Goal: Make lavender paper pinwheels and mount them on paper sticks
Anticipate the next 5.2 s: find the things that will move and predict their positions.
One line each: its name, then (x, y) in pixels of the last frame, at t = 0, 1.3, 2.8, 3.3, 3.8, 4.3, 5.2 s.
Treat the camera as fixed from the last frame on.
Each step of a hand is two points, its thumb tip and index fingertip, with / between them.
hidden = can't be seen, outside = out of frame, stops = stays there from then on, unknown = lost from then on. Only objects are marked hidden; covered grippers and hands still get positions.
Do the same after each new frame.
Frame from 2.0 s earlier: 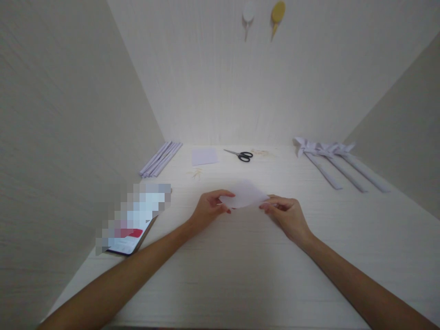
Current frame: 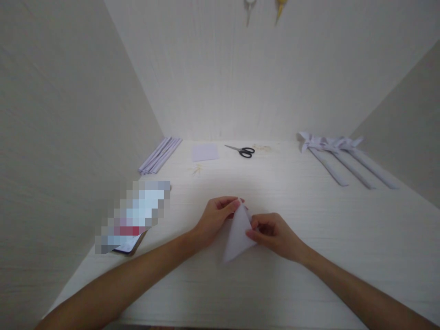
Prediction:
lavender paper square: (240, 233) (248, 224) (258, 248) (258, 249) (258, 249) (259, 250) (261, 246)
left hand: (241, 201)/(245, 203) (250, 215)/(266, 238) (264, 243)/(262, 257) (263, 243)/(262, 260) (262, 242)/(261, 260) (263, 244)/(262, 263) (261, 236)/(259, 254)
right hand: (246, 231)/(255, 240) (256, 208)/(262, 218) (263, 213)/(263, 214) (260, 212)/(262, 216) (261, 213)/(263, 217) (263, 213)/(269, 220) (258, 207)/(256, 216)

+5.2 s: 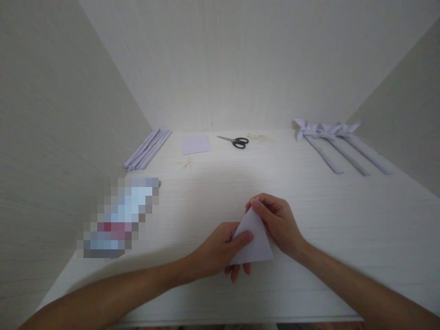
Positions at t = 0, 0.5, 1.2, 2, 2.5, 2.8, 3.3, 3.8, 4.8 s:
lavender paper square: (254, 241) (256, 245) (254, 240) (255, 219) (244, 200) (242, 198) (245, 192) (244, 190) (243, 188)
left hand: (254, 231)/(252, 248) (257, 238)/(255, 255) (255, 232)/(253, 248) (249, 225)/(249, 224) (222, 194)/(223, 187) (221, 190)/(220, 181) (223, 190)/(223, 177) (217, 188)/(218, 179) (215, 190)/(219, 172)
right hand: (251, 201)/(249, 210) (257, 201)/(258, 213) (259, 197)/(249, 203) (268, 187)/(259, 197) (266, 186)/(266, 190) (265, 188)/(263, 188) (277, 191)/(273, 190) (282, 196)/(279, 190) (285, 199)/(281, 192)

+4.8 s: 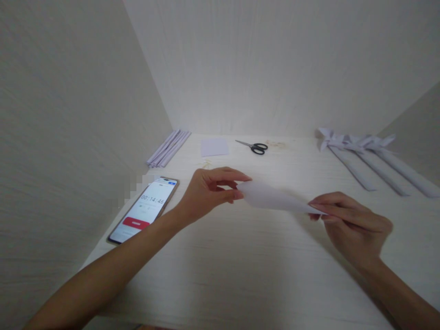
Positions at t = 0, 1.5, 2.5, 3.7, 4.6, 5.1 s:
lavender paper square: (274, 199) (271, 206) (266, 206) (265, 207) (261, 201) (261, 206)
left hand: (246, 198)/(250, 179) (253, 197)/(257, 191) (247, 196)/(253, 190) (246, 196)/(253, 188) (238, 176)/(236, 184) (239, 178)/(233, 184)
right hand: (319, 216)/(317, 207) (301, 218)/(297, 216) (297, 219)/(293, 218) (297, 220)/(293, 219) (295, 208)/(296, 212) (295, 207)/(305, 218)

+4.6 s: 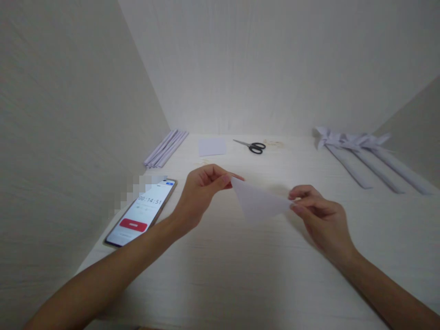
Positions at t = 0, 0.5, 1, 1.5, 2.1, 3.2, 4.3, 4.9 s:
lavender paper square: (257, 200) (258, 205) (259, 207) (257, 206) (254, 204) (265, 205) (263, 207) (264, 221)
left hand: (234, 174)/(232, 183) (235, 177)/(230, 183) (234, 178)/(229, 184) (232, 177)/(229, 183) (231, 170)/(240, 178) (235, 180)/(248, 182) (233, 183)/(249, 189) (238, 187)/(249, 198)
right hand: (292, 206)/(293, 209) (292, 205)/(301, 216) (299, 209)/(306, 217) (290, 209)/(301, 216) (284, 205)/(294, 216) (293, 192)/(278, 192) (291, 192)/(281, 194) (291, 200)/(286, 207)

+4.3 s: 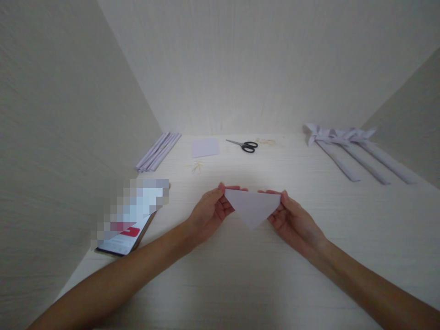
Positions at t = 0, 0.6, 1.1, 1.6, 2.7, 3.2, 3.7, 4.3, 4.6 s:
lavender paper square: (253, 205) (253, 219) (258, 223) (264, 210) (256, 228) (261, 232) (259, 233) (257, 251) (263, 239)
left hand: (224, 183)/(239, 188) (228, 187)/(238, 197) (236, 191)/(247, 206) (239, 202)/(243, 205) (250, 214)/(239, 227) (255, 219)/(246, 232) (249, 219)/(241, 233) (258, 225)/(250, 238) (255, 224)/(248, 235)
right hand: (280, 189)/(270, 191) (279, 197)/(274, 203) (283, 199)/(281, 208) (284, 187)/(277, 197) (271, 198)/(270, 216) (256, 215)/(257, 217) (298, 187)/(299, 190) (255, 220)/(263, 232) (265, 208)/(271, 220)

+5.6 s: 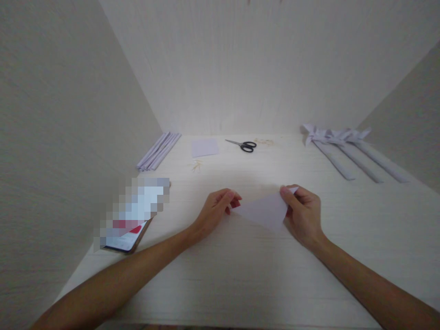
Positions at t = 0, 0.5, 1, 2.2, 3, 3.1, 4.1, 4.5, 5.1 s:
lavender paper square: (268, 212) (260, 223) (249, 231) (249, 245) (242, 222) (240, 220) (270, 192) (251, 209) (248, 205)
left hand: (235, 192)/(241, 202) (248, 206)/(243, 218) (243, 216)/(237, 224) (247, 230)/(246, 234) (237, 211)/(232, 214) (236, 208)/(231, 211) (235, 211)/(231, 215) (235, 196)/(232, 192) (227, 186)/(227, 182)
right hand: (279, 189)/(280, 198) (265, 198)/(266, 206) (263, 203)/(261, 210) (251, 228)/(253, 236) (271, 205)/(275, 209) (274, 199)/(277, 202) (283, 184)/(286, 191) (264, 201)/(263, 202) (268, 197)/(269, 200)

